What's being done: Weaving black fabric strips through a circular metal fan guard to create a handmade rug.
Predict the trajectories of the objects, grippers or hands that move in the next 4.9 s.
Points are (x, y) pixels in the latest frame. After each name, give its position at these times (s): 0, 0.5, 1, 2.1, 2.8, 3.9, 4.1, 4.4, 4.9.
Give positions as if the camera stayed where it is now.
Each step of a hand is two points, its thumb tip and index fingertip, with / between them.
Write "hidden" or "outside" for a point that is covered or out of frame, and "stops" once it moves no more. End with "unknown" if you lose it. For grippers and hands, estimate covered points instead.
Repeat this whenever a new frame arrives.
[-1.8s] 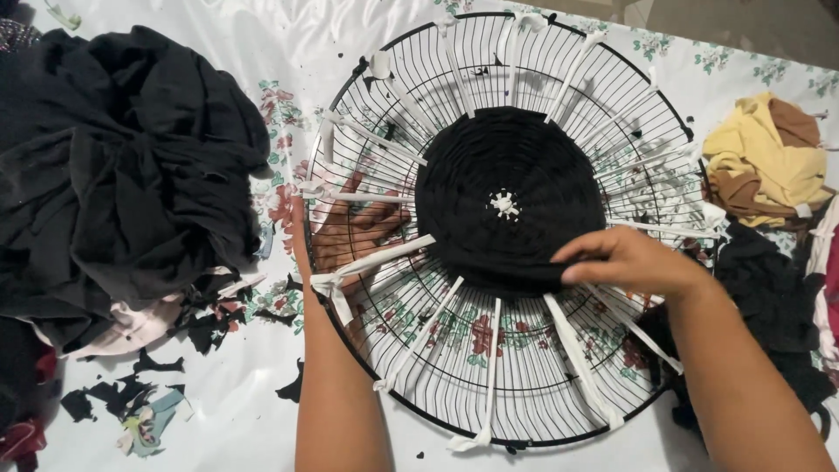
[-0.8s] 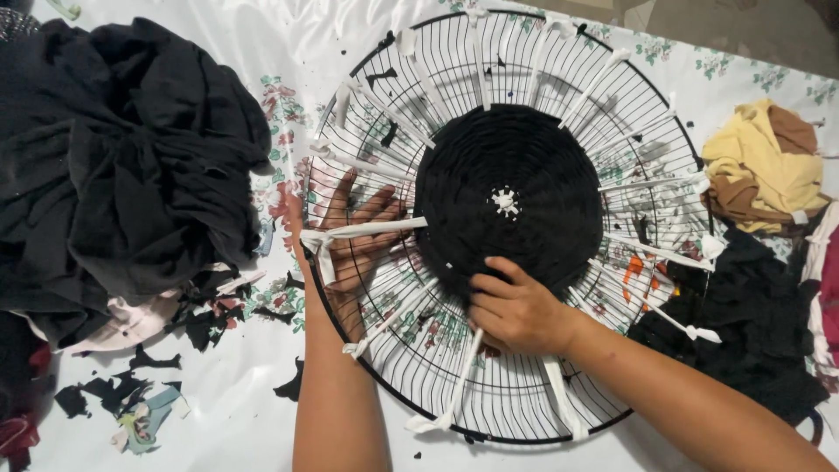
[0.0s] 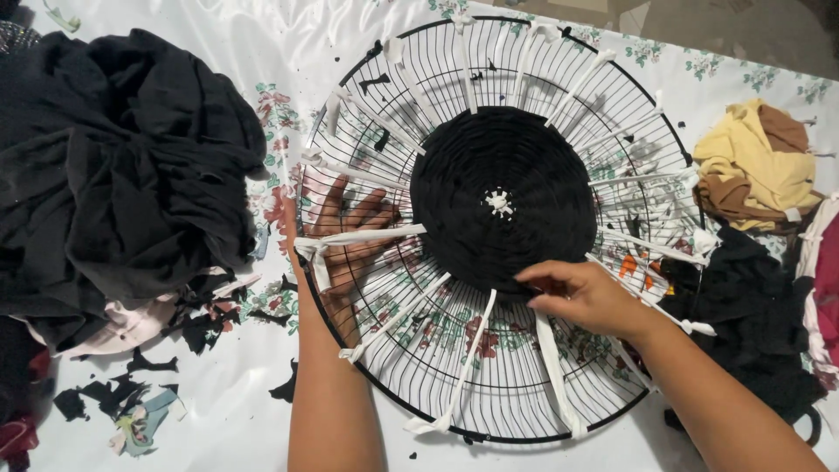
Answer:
short black fabric strip: (519, 285) (514, 273) (454, 268) (485, 257) (503, 249) (506, 249) (500, 242) (503, 245) (502, 250)
left hand: (291, 217)/(299, 192) (283, 222)/(258, 194) (280, 210)/(320, 174) (471, 252)/(487, 213) (497, 261)/(493, 254) (500, 252)/(500, 248) (491, 235)/(496, 238) (499, 243)/(499, 240) (502, 246)/(499, 237)
right hand: (536, 306)/(521, 283) (523, 278)/(524, 276) (468, 279)/(442, 242) (496, 261)/(501, 253) (512, 238)/(511, 227) (516, 239)/(511, 225) (518, 237)/(513, 225) (518, 235)/(513, 224) (509, 233)/(503, 225)

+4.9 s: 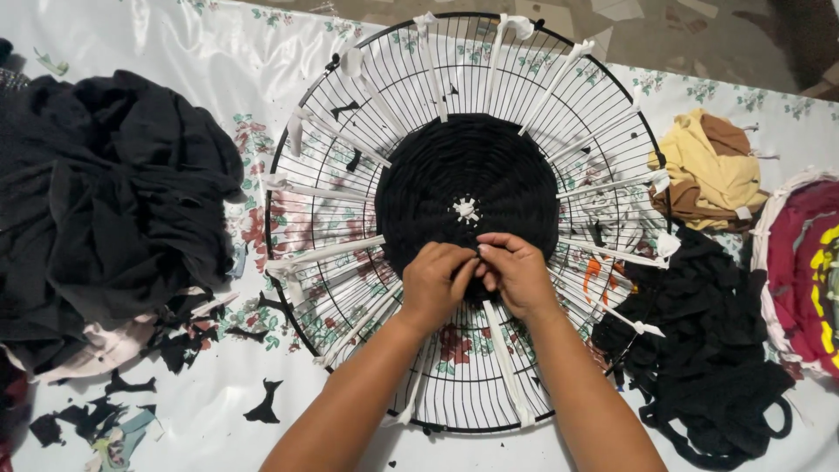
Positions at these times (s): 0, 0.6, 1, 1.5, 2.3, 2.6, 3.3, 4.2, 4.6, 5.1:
short black fabric strip: (477, 265) (472, 265) (470, 262) (469, 262) (479, 256) (475, 262) (471, 247) (473, 251) (473, 252) (445, 246)
long black fabric strip: hidden hidden hidden hidden hidden hidden hidden hidden (662, 267) (600, 235)
left hand: (473, 261)/(471, 253) (467, 261)/(462, 251) (466, 254)/(468, 250) (463, 249)/(471, 249) (475, 264)/(479, 250) (475, 260)/(481, 243) (476, 246)/(474, 231) (478, 247)/(478, 238) (475, 247)/(476, 241) (452, 228)/(456, 224)
right hand: (485, 248)/(479, 240) (489, 249)/(481, 232) (480, 253)/(475, 244) (479, 250)/(474, 249) (496, 233)/(498, 235) (527, 202)/(556, 189) (521, 204)/(513, 201) (698, 235)/(692, 235) (655, 270)/(658, 261) (497, 220)/(495, 210)

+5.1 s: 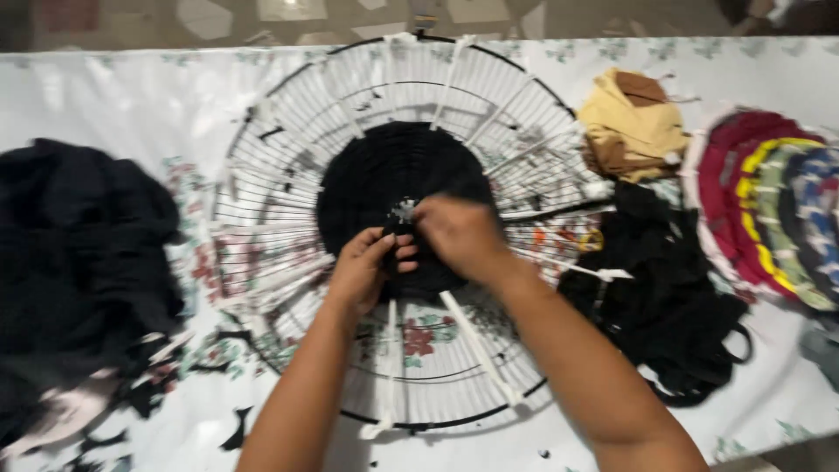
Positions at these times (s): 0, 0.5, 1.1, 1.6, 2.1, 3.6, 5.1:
short black fabric strip: (389, 256) (375, 265) (374, 265) (377, 262) (387, 255) stops
long black fabric strip: (524, 215) (493, 251) (496, 247) (501, 247) stops
left hand: (392, 238)/(396, 233) (367, 234)/(374, 233) (372, 240)/(377, 233) (370, 236)/(378, 230) (389, 243)/(384, 236) (389, 246)/(381, 235) (380, 238)/(387, 231)
right hand: (428, 222)/(424, 213) (428, 258)/(420, 247) (376, 239)/(375, 226) (399, 227)/(393, 232) (402, 234)/(400, 225) (401, 235)/(400, 235) (408, 235)/(403, 234)

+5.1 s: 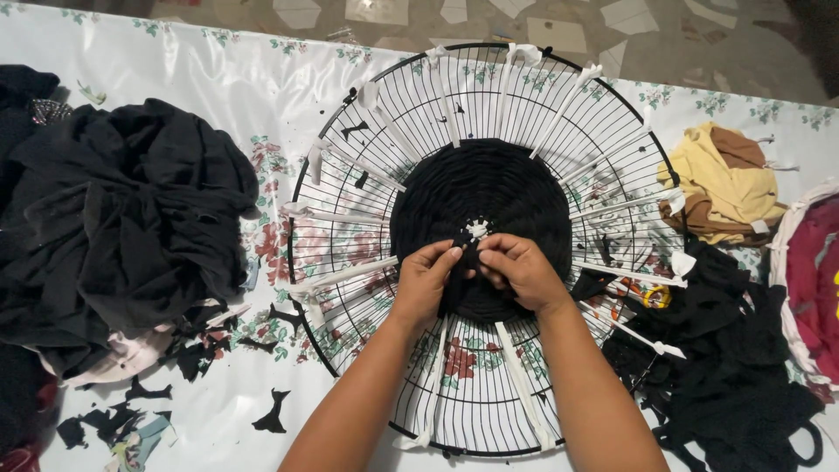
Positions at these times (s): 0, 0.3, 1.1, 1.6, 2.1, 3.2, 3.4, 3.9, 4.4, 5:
right hand: (485, 253)/(479, 250) (474, 257)/(471, 254) (472, 250)/(478, 247) (476, 255)/(474, 248) (473, 267)/(473, 259) (476, 260)/(476, 252) (475, 269)/(475, 262) (471, 257)/(469, 254) (479, 249)/(478, 247) (474, 246)/(469, 243)

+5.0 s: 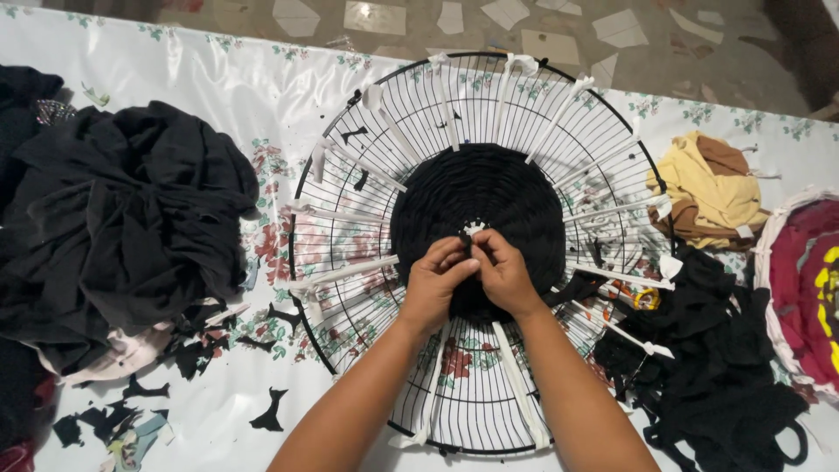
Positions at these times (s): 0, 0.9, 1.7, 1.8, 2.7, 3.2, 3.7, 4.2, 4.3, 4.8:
short black fabric strip: (465, 266) (470, 272) (450, 256) (451, 257) (450, 260) (446, 256) (417, 257) (439, 262) (420, 255) (452, 263)
long black fabric strip: (581, 286) (582, 285) (524, 249) (520, 263) (570, 290) (504, 243) (519, 227) (498, 259) (479, 243) (486, 256)
left hand: (471, 262)/(467, 241) (473, 262)/(477, 254) (468, 260)/(437, 211) (473, 272)/(431, 211) (467, 268)/(445, 214) (472, 266)/(422, 204) (426, 239)/(390, 208) (467, 265)/(446, 216) (447, 248)/(420, 208) (479, 271)/(448, 214)
right hand: (472, 250)/(467, 247) (478, 242)/(474, 243) (570, 211)/(562, 214) (479, 251)/(475, 254) (459, 244)/(464, 252) (500, 222)/(501, 230) (590, 195)/(590, 185) (471, 236)/(467, 214) (508, 214)/(508, 204) (472, 238)/(472, 214)

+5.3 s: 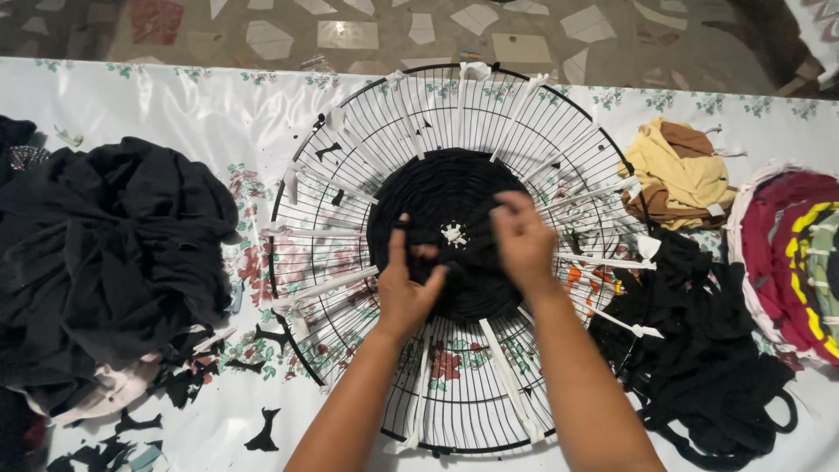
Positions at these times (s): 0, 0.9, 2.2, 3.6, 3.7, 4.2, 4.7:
short black fabric strip: (419, 267) (407, 266) (397, 270) (435, 278) (428, 274) stops
long black fabric strip: (469, 260) (440, 254) (465, 229) (466, 260) (456, 261) (445, 261) (436, 267)
left hand: (432, 266)/(396, 217) (423, 264)/(384, 218) (406, 249)/(351, 221) (453, 288)/(439, 233) (455, 277)/(438, 240) (427, 256)/(426, 246) (427, 261)/(426, 246)
right hand: (496, 212)/(500, 199) (454, 253)/(449, 227) (558, 195)/(551, 221) (488, 216)/(471, 204) (471, 227)/(458, 214) (453, 243)/(447, 236) (438, 254)/(435, 247)

